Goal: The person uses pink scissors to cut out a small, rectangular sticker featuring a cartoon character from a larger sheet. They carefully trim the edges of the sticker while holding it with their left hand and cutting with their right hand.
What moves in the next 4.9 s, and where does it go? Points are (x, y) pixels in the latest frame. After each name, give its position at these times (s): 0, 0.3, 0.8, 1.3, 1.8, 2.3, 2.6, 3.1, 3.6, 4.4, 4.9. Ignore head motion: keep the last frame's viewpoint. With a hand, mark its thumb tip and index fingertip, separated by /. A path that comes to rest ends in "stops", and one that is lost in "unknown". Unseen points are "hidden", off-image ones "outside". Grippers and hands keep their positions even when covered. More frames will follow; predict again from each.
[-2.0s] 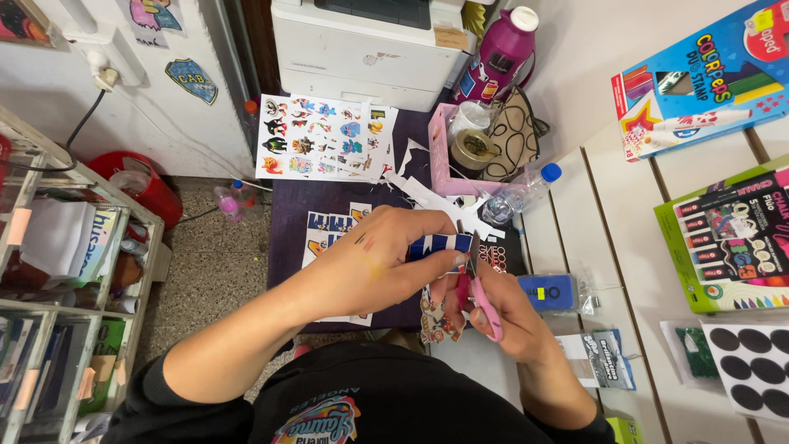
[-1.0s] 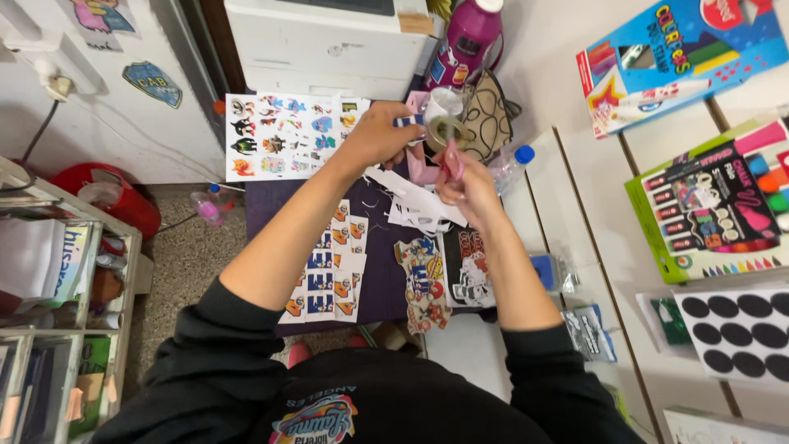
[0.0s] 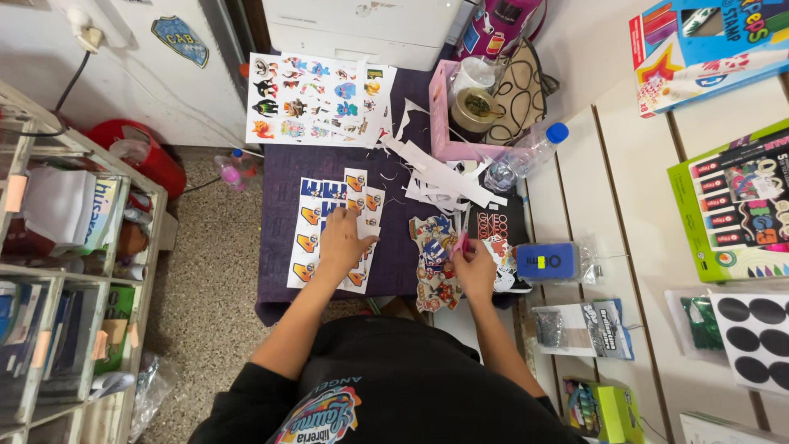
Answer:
pink scissors: (464, 241) (471, 239) (441, 230) (450, 194) (453, 187) (427, 231) (421, 232) (403, 227) (398, 213) (389, 199) (385, 198)
blue letter sticker with cartoon character: hidden hidden (402, 228) (423, 204) (405, 191) (397, 156) (395, 158) (382, 159) (377, 149) (370, 147) (359, 144)
left hand: (374, 240)/(356, 217) (379, 244)/(356, 220) (404, 236)/(406, 231) (407, 217)/(400, 197) (410, 205)/(410, 198) (402, 167)/(400, 162) (406, 173)/(400, 165) (387, 177)/(391, 165) (384, 164)/(381, 155) (379, 162)/(375, 172) (369, 165)/(364, 181)
right hand: (451, 250)/(458, 242) (462, 252)/(473, 240) (428, 239)/(431, 229) (425, 205)/(439, 184) (425, 196)/(438, 174) (405, 252)/(408, 224) (401, 255)/(401, 227) (387, 248)/(390, 227) (386, 235)/(378, 214) (381, 215)/(368, 207) (378, 212)/(361, 202)

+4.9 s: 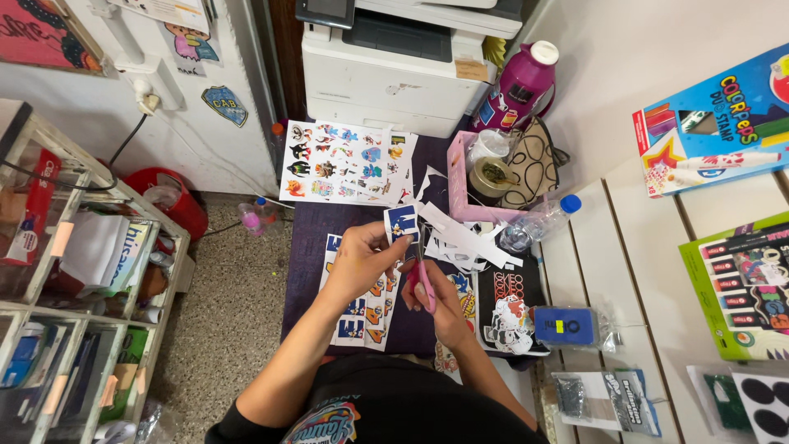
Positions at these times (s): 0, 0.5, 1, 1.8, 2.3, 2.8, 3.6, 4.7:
pink scissors: (422, 270) (427, 272) (427, 274) (425, 275) (434, 276) stops
blue letter sticker with cartoon character: (402, 223) (409, 225) (408, 230) (412, 227) (416, 236) (422, 237) (421, 234) (419, 242)
left hand: (410, 242)/(404, 255) (417, 243)/(413, 256) (416, 244)/(411, 260) (413, 242)/(408, 257) (414, 249)/(404, 267) (423, 252)/(415, 269) (422, 237)/(422, 248) (414, 239)/(414, 245)
right hand: (416, 283)/(399, 272) (422, 287)/(406, 273) (423, 289)/(405, 278) (419, 288)/(408, 282) (429, 295)/(416, 282) (434, 291)/(415, 281) (431, 282)/(413, 277) (427, 285)/(409, 279)

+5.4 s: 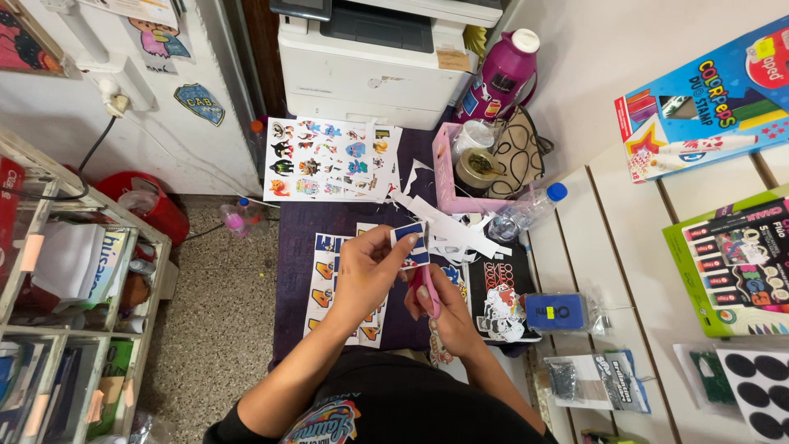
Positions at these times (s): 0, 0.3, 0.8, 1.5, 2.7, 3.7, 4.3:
pink scissors: (425, 274) (425, 276) (429, 277) (435, 277) (460, 224) (453, 287) (445, 285)
blue letter sticker with cartoon character: (411, 244) (409, 247) (412, 251) (417, 255) (428, 239) (406, 241) (416, 248)
left hand: (408, 240)/(410, 247) (406, 243)/(408, 251) (410, 247)/(413, 252) (413, 251)/(414, 256) (415, 245)/(412, 243) (425, 252)/(423, 264) (432, 259)/(433, 271)
right hand: (420, 288)/(403, 285) (418, 288)/(404, 284) (423, 289)/(403, 285) (428, 292)/(411, 289) (437, 235)/(452, 219) (442, 309)/(430, 282) (441, 314)/(427, 299)

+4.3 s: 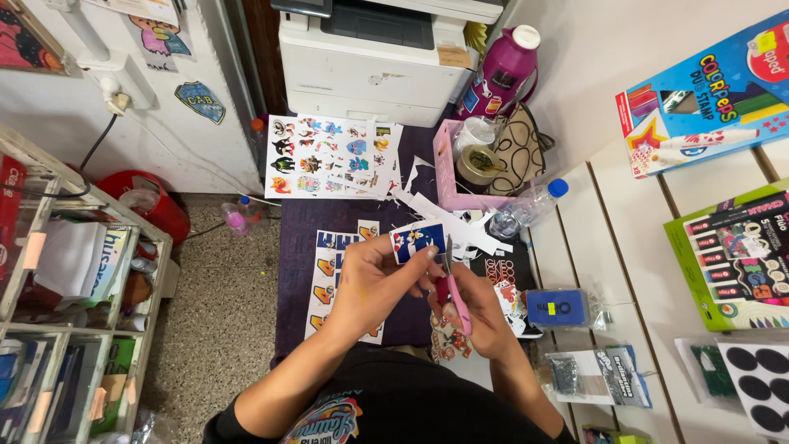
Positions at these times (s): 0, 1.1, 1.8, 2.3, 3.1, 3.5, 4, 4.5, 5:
pink scissors: (449, 279) (450, 273) (456, 222) (461, 239) (464, 245) (427, 276) stops
blue letter sticker with cartoon character: (419, 242) (427, 243) (417, 223) (418, 263) (397, 220) (395, 223) (406, 232) stops
left hand: (435, 252)/(437, 264) (441, 251)/(438, 273) (431, 233)/(426, 245) (421, 270)/(410, 279) (404, 234)/(403, 235) (404, 242)/(403, 257) (410, 251)/(406, 267) stops
right hand: (444, 308)/(430, 293) (442, 293)/(434, 288) (443, 229)/(453, 222) (435, 249)/(449, 227) (443, 258)/(442, 239) (417, 302)/(409, 279) (428, 302)/(414, 282) stops

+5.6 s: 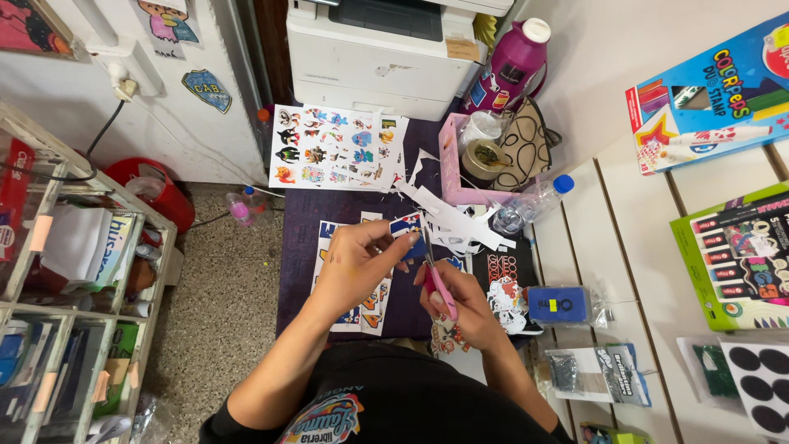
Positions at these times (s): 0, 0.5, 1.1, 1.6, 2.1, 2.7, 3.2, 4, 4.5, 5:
pink scissors: (434, 271) (434, 270) (434, 269) (445, 271) (447, 269) (456, 240) (458, 215) (470, 245) (476, 263) (471, 265)
blue letter sticker with cartoon character: (409, 237) (412, 240) (415, 239) (421, 246) (427, 248) (444, 210) (439, 178) (429, 194) (440, 205) (449, 217)
left hand: (408, 239)/(402, 254) (410, 243)/(407, 258) (413, 244)/(413, 253) (425, 246)/(427, 259) (428, 248)/(425, 268) (449, 213)/(442, 234) (442, 180)/(438, 182) (434, 207)/(432, 213) (446, 225)/(446, 233) (461, 234)/(458, 242)
right hand: (430, 297)/(415, 285) (429, 295)/(414, 284) (427, 290)/(413, 280) (446, 293)/(422, 295) (448, 285)/(427, 291) (450, 243)/(431, 243) (450, 218)/(439, 218) (464, 262)/(444, 249) (468, 290)/(451, 265) (464, 287)/(442, 269)

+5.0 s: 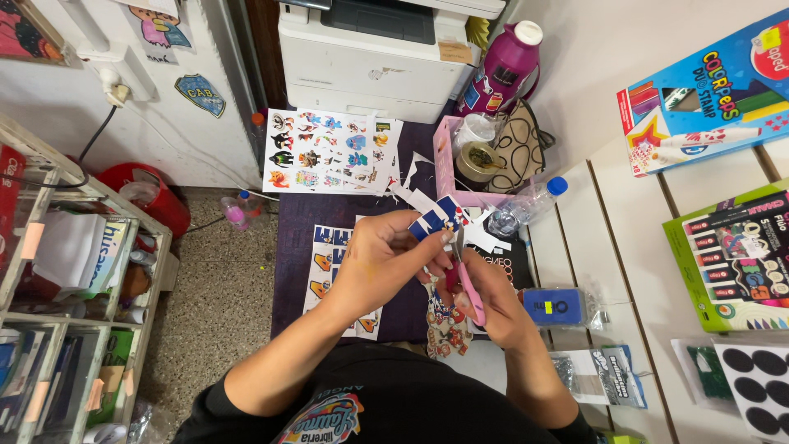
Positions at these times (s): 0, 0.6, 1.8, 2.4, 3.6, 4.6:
pink scissors: (461, 269) (461, 266) (457, 273) (459, 270) (464, 205) (466, 285)
blue letter sticker with cartoon character: (438, 221) (438, 221) (431, 251) (432, 248) (423, 185) (423, 248)
left hand: (449, 238)/(447, 246) (452, 241)/(452, 248) (435, 249)/(433, 262) (445, 240)/(446, 252) (427, 180)/(430, 177) (435, 259)/(433, 268)
right hand: (453, 291)/(432, 274) (454, 290)/(436, 276) (470, 301)/(432, 298) (460, 294)/(438, 294) (456, 213)/(449, 208) (461, 312)/(446, 287)

